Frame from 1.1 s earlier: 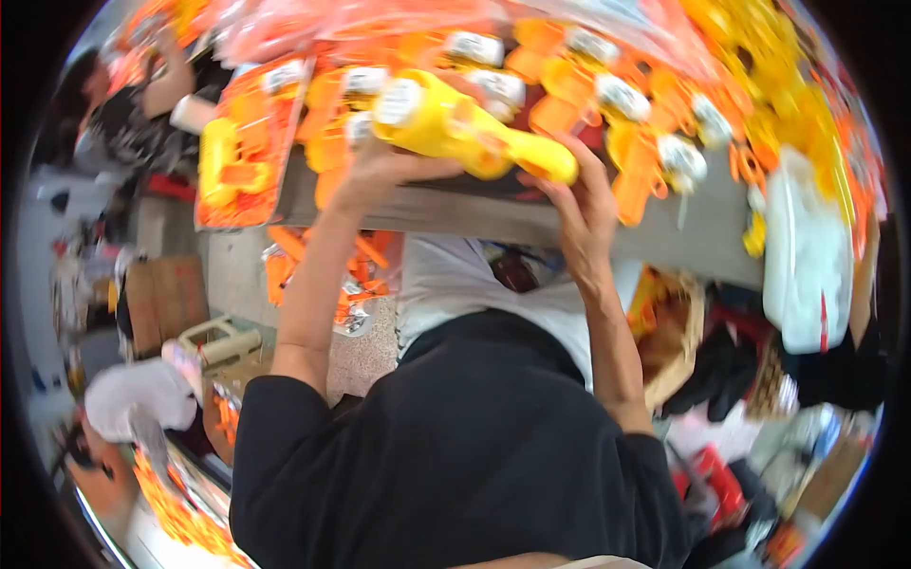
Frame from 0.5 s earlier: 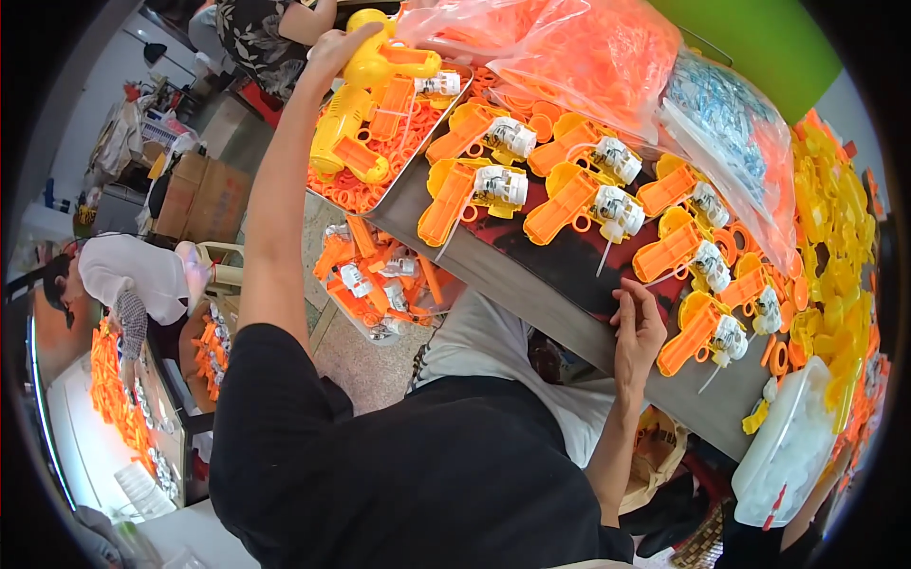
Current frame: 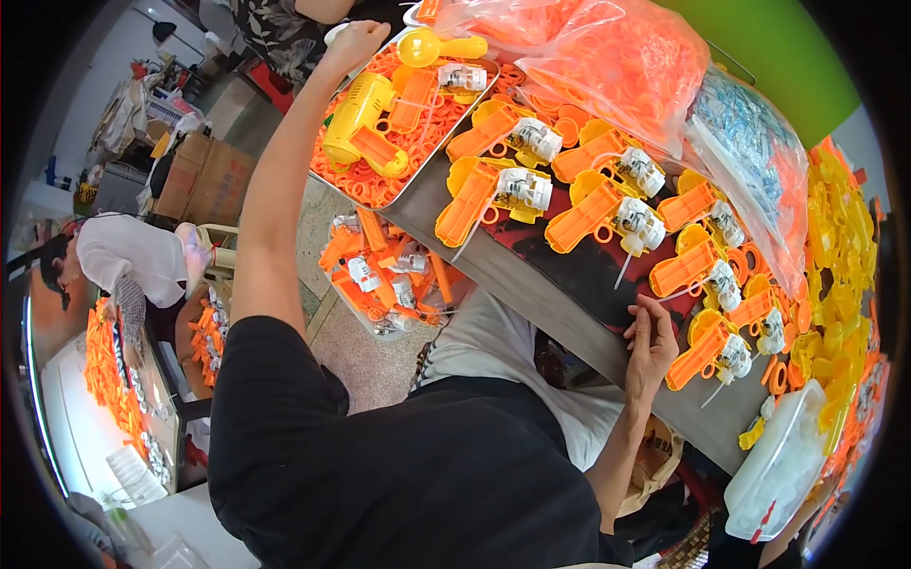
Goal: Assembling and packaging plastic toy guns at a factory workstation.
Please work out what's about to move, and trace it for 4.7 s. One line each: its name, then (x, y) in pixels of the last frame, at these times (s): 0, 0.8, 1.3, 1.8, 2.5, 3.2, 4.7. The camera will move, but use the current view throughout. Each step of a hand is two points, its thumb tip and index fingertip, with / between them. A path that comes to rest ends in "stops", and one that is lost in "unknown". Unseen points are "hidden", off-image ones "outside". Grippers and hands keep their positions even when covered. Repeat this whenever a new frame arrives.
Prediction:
yellow and orange toy gun: (362, 125) (322, 122) (332, 119) (378, 111) (388, 112) stops
toy gun half with orange grip and white motor: (424, 91) (424, 92) (416, 89) (619, 250) (641, 305) (676, 363) (710, 357)
yellow toy gun shell half: hidden hidden hidden hidden hidden (818, 224) (831, 286)
left hand: (392, 25)/(378, 32) (322, 125)/(309, 103) (331, 123)/(313, 99) (372, 108)/(349, 81) (591, 316)/(632, 288) (615, 363)/(664, 355) (676, 365)/(712, 350)
right hand: (642, 310)/(641, 296) (471, 108)/(467, 68) (474, 106)/(469, 61) (644, 300)/(681, 238) (722, 401)/(752, 389) (816, 246)/(827, 244) (863, 295)/(860, 277)

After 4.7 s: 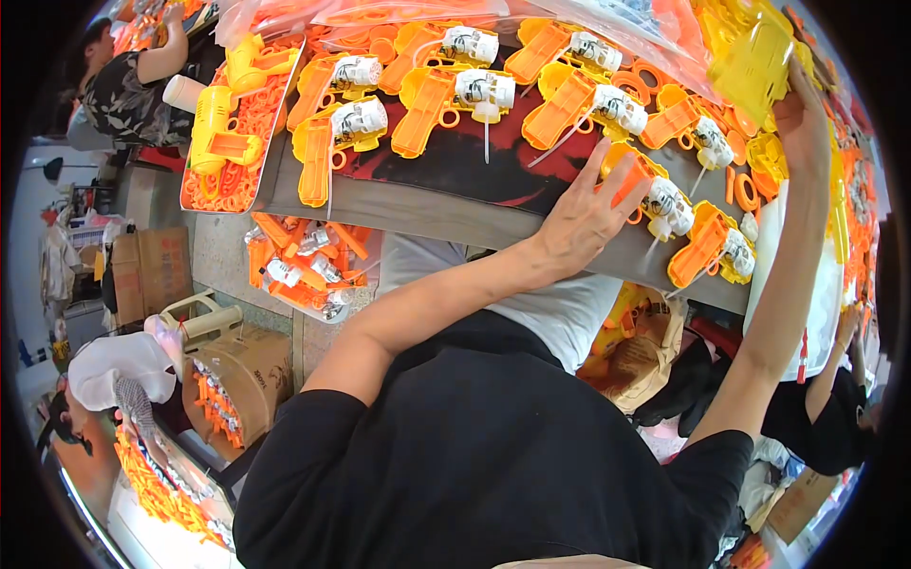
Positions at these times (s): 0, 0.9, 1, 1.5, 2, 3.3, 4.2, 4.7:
toy gun half with orange grip and white motor: (638, 188) (484, 190) (484, 190) (473, 188) (450, 202) (438, 206) (433, 212) (487, 153)
yellow toy gun shell half: (754, 68) (538, 157) (528, 154) (541, 161) (519, 169) (513, 178) (511, 194) (548, 126)
left hand: (609, 214)/(640, 181) (387, 178)/(385, 165) (430, 161)/(435, 139) (518, 173)/(558, 132) (497, 188)/(533, 136) (484, 196)/(527, 150) (485, 204)/(523, 163) (474, 143)/(465, 44)
right hand: (797, 65)/(784, 48) (498, 115)/(496, 104) (532, 108)/(529, 90) (557, 203)/(578, 136) (544, 205)/(555, 155) (559, 173)/(554, 155) (542, 189)/(547, 170) (584, 173)/(602, 118)

